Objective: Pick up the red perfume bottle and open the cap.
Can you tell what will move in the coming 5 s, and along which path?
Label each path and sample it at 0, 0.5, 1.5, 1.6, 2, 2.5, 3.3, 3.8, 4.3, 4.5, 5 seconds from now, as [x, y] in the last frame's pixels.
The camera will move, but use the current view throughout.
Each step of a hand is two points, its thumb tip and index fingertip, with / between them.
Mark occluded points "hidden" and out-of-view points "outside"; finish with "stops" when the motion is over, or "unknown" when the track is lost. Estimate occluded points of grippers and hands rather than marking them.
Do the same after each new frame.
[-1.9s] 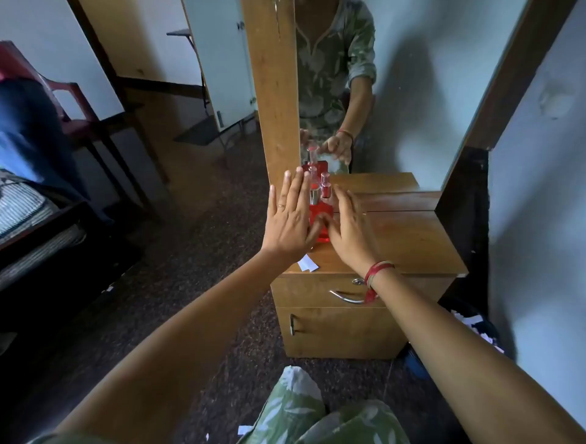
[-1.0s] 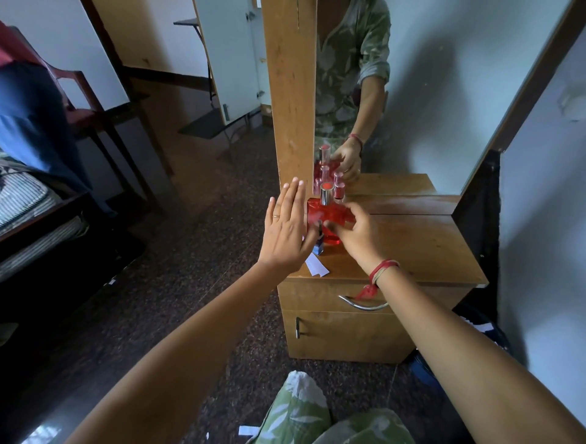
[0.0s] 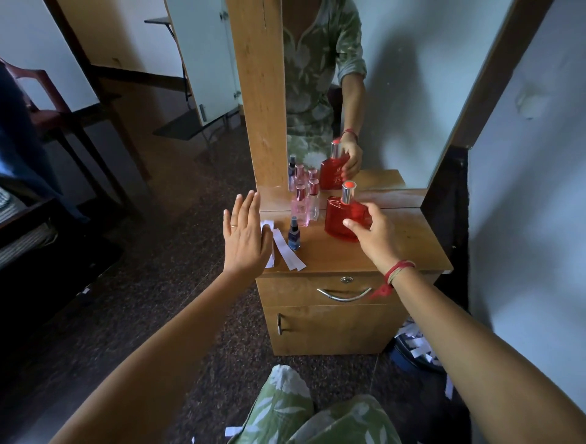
red perfume bottle: [346, 220] [381, 221] [381, 220] [381, 221] [380, 221] [380, 220] [380, 225] [383, 244] [384, 240] [363, 241] [357, 251]
silver cap with red top: [348, 192] [388, 194] [388, 193] [388, 192] [388, 193] [387, 193] [390, 195] [401, 197] [381, 189] [354, 186] [344, 178]
white paper strip: [286, 251] [286, 251] [278, 251] [277, 251] [244, 230] [265, 257] [310, 249] [311, 218] [348, 271] [330, 271] [325, 256]
left hand: [265, 221]/[255, 194] [264, 221]/[265, 215] [274, 229]/[270, 230] [270, 226]/[266, 227] [243, 209]/[243, 208] [285, 221]/[285, 219] [311, 234]/[315, 227] [311, 220]/[325, 216] [414, 255]/[378, 207] [387, 238]/[370, 206] [341, 231]/[357, 226]
right hand: [345, 221]/[353, 208] [382, 220]/[389, 214] [382, 220]/[390, 211] [382, 220]/[390, 211] [381, 220]/[390, 213] [376, 221]/[392, 205] [377, 223]/[388, 203] [375, 239]/[405, 195] [353, 224]/[393, 222] [340, 234]/[371, 215] [352, 228]/[379, 191]

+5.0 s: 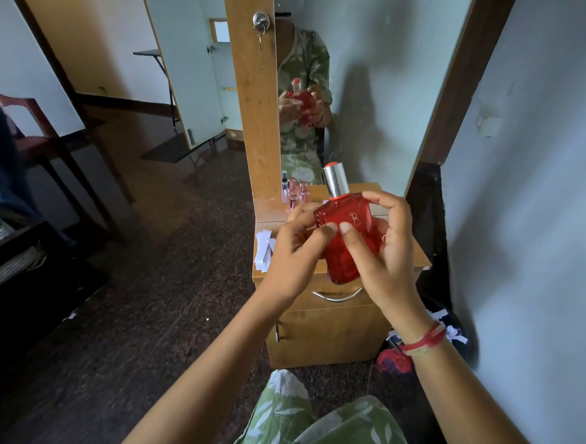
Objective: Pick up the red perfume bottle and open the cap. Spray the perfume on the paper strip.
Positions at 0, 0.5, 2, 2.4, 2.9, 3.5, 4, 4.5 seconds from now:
red perfume bottle: [349, 238] [349, 244] [333, 253] [329, 257] [339, 265] [346, 260] [340, 283] [346, 281]
silver cap with red top: [336, 179] [353, 188] [323, 199] [322, 203] [290, 159] [297, 222] [307, 217] [313, 216]
white paper strip: [331, 218] [330, 204] [307, 209] [305, 210] [302, 211] [309, 252] [324, 242] [329, 240]
left hand: [336, 223]/[348, 219] [332, 226]/[344, 211] [345, 193]/[317, 214] [327, 209]/[332, 214] [301, 151]/[299, 187] [295, 213]/[320, 221] [306, 208]/[328, 216] [311, 203]/[329, 217]
right hand: [344, 221]/[362, 192] [346, 233]/[347, 212] [316, 244]/[332, 229] [316, 247]/[324, 224] [324, 261]/[342, 246] [335, 250]/[351, 226] [365, 228]/[327, 227] [365, 223]/[345, 222]

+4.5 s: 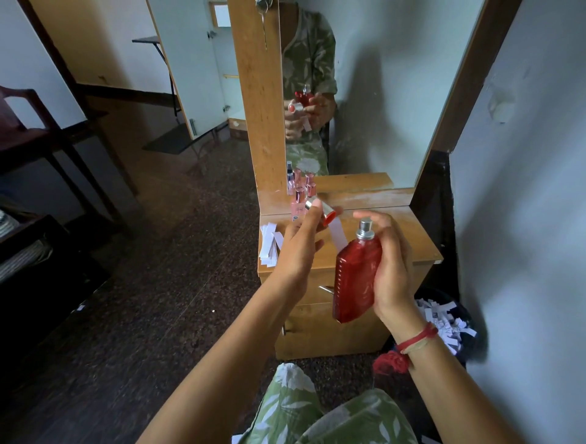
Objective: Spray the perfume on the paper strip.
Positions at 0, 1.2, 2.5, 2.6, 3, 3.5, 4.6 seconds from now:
red perfume bottle: [357, 278] [349, 261] [329, 241] [330, 237] [331, 232] [329, 238] [324, 242]
silver cap with red top: [321, 210] [369, 204] [372, 223] [370, 226] stops
white paper strip: [338, 234] hidden [331, 279] [331, 274] [324, 270] [322, 277] [316, 281]
left hand: [320, 196]/[338, 210] [336, 174]/[375, 218] [339, 255]/[335, 241] [341, 249]/[336, 236] [341, 244]/[337, 232] [340, 250]/[335, 238] [336, 253]/[330, 243]
right hand: [378, 216]/[356, 216] [373, 210]/[370, 208] [379, 215]/[378, 223] [375, 218]/[377, 226] [370, 215]/[373, 223] [362, 213]/[367, 218] [361, 232]/[374, 200]

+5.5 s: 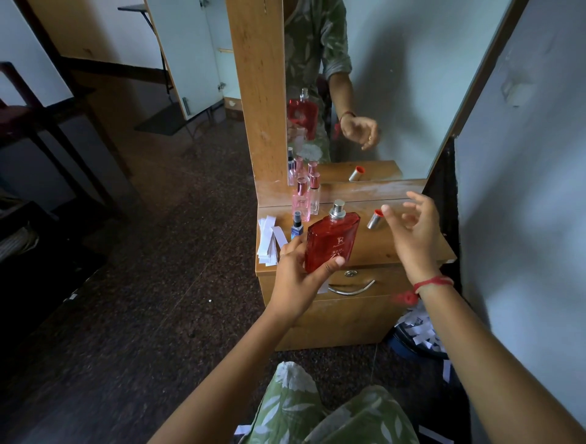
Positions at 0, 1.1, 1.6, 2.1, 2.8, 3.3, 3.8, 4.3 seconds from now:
red perfume bottle: [331, 243] [397, 247] [380, 281] [377, 289] [417, 291] [370, 305] [369, 302] [366, 288]
white paper strip: [322, 286] [333, 261] [323, 256] [321, 253] [300, 269] [330, 267] [338, 252] [334, 234]
left hand: [346, 253]/[339, 238] [335, 248]/[338, 228] [321, 244]/[318, 230] [319, 238]/[323, 226] [294, 258]/[303, 244] [329, 258]/[328, 244] [341, 250]/[326, 241] [343, 240]/[347, 250]
right hand: [384, 206]/[405, 193] [388, 241]/[400, 215] [367, 271]/[394, 206] [360, 252]/[376, 209] [413, 256]/[422, 237] [355, 271]/[352, 236] [348, 265]/[353, 231] [331, 274]/[366, 223]

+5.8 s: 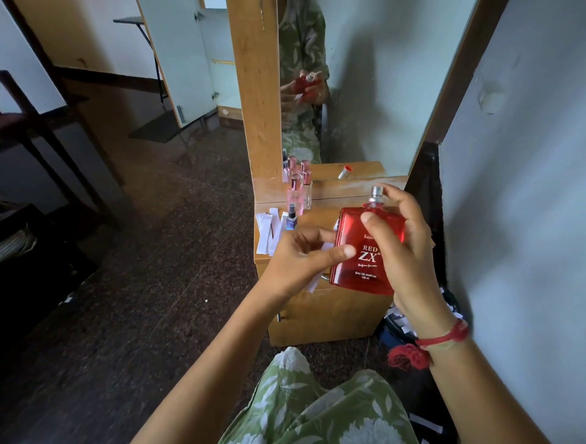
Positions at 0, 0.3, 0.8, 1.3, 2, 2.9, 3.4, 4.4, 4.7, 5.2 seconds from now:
red perfume bottle: [368, 250] [372, 246] [357, 244] [351, 244] [368, 244] [360, 249] [357, 241] [355, 249] [368, 254] [387, 262]
white paper strip: [320, 271] hidden hidden hidden hidden [314, 225] [320, 233] [316, 236] [311, 240] [327, 238]
left hand: [357, 252]/[349, 245] [357, 249]/[359, 244] [357, 259]/[349, 234] [357, 260]/[345, 238] [377, 256]/[359, 235] [312, 215]/[313, 202] [320, 223]/[325, 235] [315, 225]/[322, 240] [308, 231]/[312, 247] [327, 225]/[326, 231]
right hand: [364, 214]/[374, 186] [370, 208]/[378, 182] [379, 183]/[356, 179] [365, 200]/[356, 190] [367, 216]/[375, 172] [339, 229]/[349, 186] [334, 240]/[338, 199] [334, 239]/[343, 195] [349, 236]/[373, 193] [371, 244]/[392, 211]

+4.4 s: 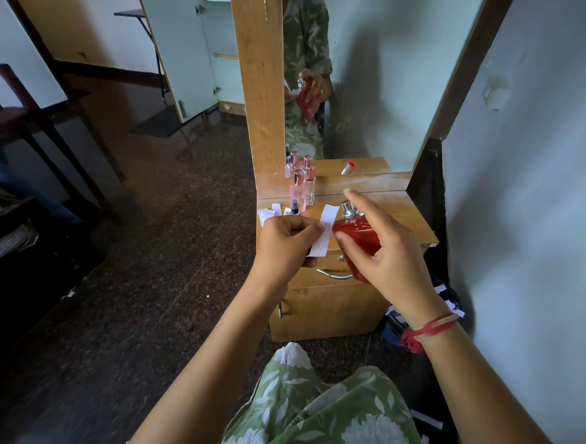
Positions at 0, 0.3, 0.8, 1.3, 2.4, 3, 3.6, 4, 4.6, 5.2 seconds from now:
red perfume bottle: [360, 245] [373, 250] [392, 259] [444, 245] [434, 205] [446, 201] [433, 204] [424, 210] stops
white paper strip: [323, 231] [317, 236] [332, 234] [393, 221] [417, 197] [419, 205] [411, 199] stops
left hand: [319, 220]/[326, 236] [312, 227]/[316, 243] [331, 221]/[330, 227] [377, 219]/[374, 220] [398, 199]/[400, 200] [399, 209]/[397, 209] [389, 211]/[395, 214] [390, 210]/[394, 214] [390, 211]/[395, 210] [392, 207]/[392, 209]
right hand: [338, 235]/[348, 190] [353, 232]/[378, 189] [375, 240]/[397, 207] [436, 220]/[469, 197] [427, 202]/[449, 170] [441, 201]/[466, 172] [428, 205]/[445, 174] [421, 214]/[431, 182] [422, 216]/[431, 182] [422, 218]/[426, 182]

